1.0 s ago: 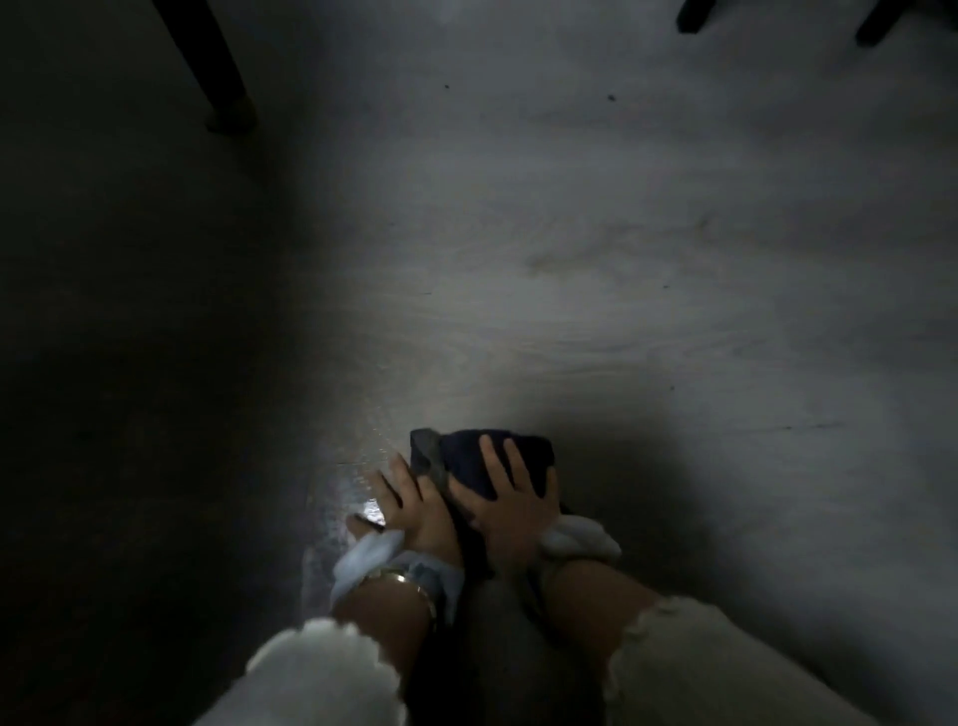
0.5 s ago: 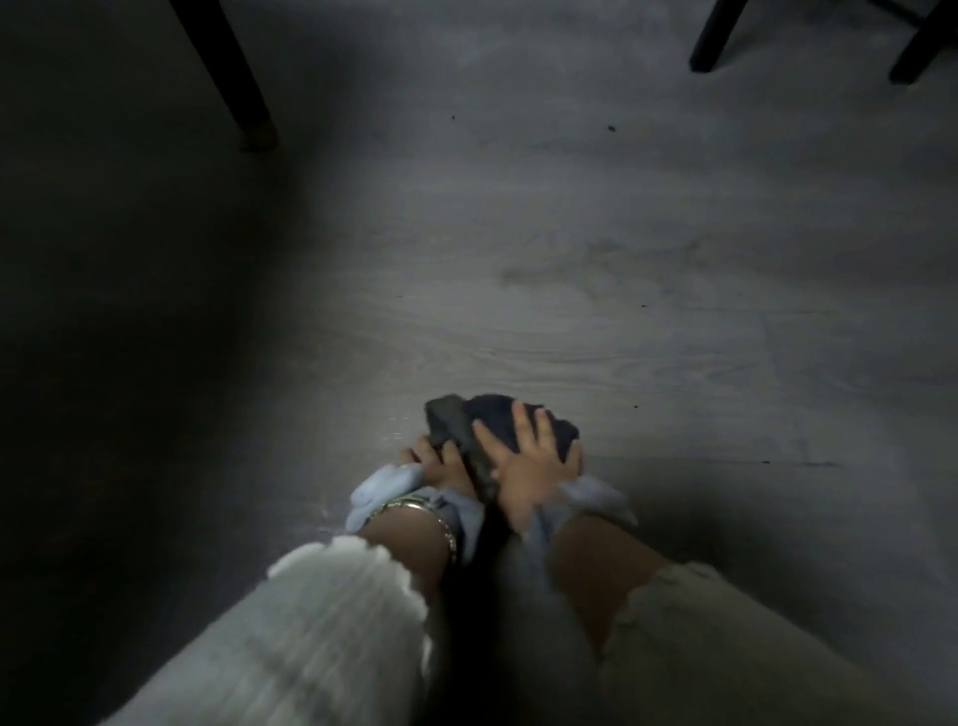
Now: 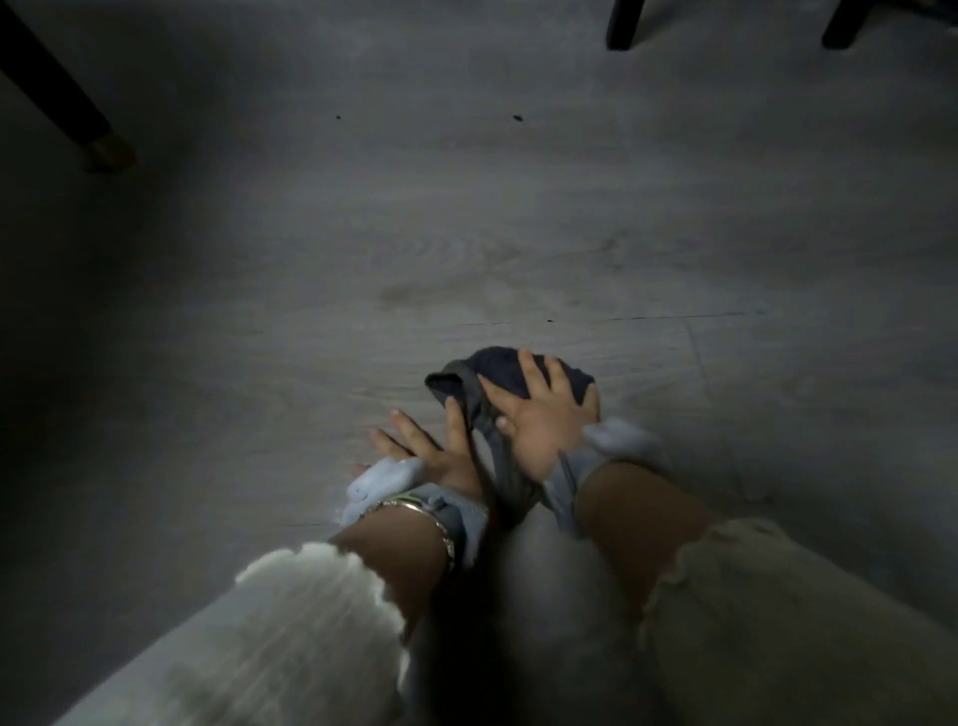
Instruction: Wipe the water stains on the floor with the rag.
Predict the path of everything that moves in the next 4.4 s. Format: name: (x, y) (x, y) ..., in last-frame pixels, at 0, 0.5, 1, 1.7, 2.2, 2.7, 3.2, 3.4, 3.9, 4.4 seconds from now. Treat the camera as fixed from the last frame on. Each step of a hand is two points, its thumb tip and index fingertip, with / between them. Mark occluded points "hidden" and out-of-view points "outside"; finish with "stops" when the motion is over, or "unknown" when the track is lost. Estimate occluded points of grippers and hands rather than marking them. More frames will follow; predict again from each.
dark blue and gray rag: (509, 392) (518, 413) (242, 530) (622, 629) outside (364, 725) outside outside outside outside
left hand: (478, 474)/(440, 389) (456, 547)/(397, 432) outside/(100, 647) outside/(329, 652) outside outside outside outside outside outside
right hand: (500, 411)/(477, 366) (505, 433)/(492, 389) (205, 569)/(185, 513) (572, 652)/(600, 589) outside outside/(337, 703) outside outside outside outside

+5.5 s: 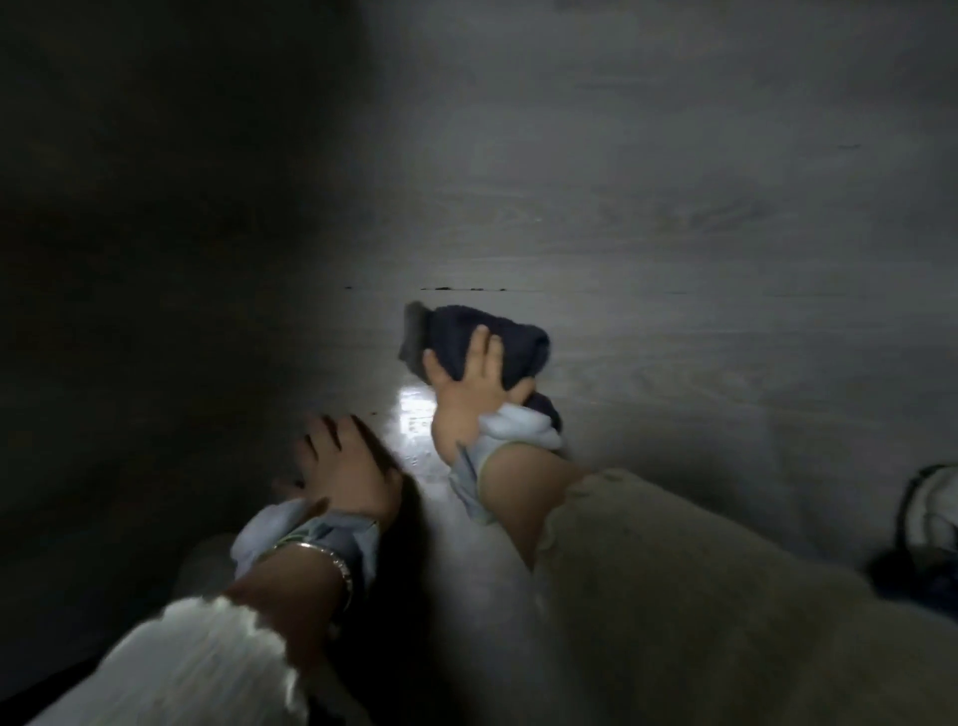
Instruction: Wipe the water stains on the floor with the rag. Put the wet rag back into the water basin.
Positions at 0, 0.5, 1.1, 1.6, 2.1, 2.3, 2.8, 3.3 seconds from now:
dark blue and gray rag: (479, 352) (477, 474) (778, 479) (588, 559) (517, 630) (679, 674) hidden hidden
left hand: (385, 461)/(338, 410) (413, 529)/(386, 471) (590, 588)/(570, 507) (466, 722)/(405, 635) (510, 714)/(475, 630) (576, 695)/(539, 600) unknown
right hand: (449, 385)/(427, 338) (466, 557)/(458, 584) (757, 543)/(750, 471) (551, 616)/(527, 549) (556, 664)/(544, 621) (671, 609)/(628, 575) unknown

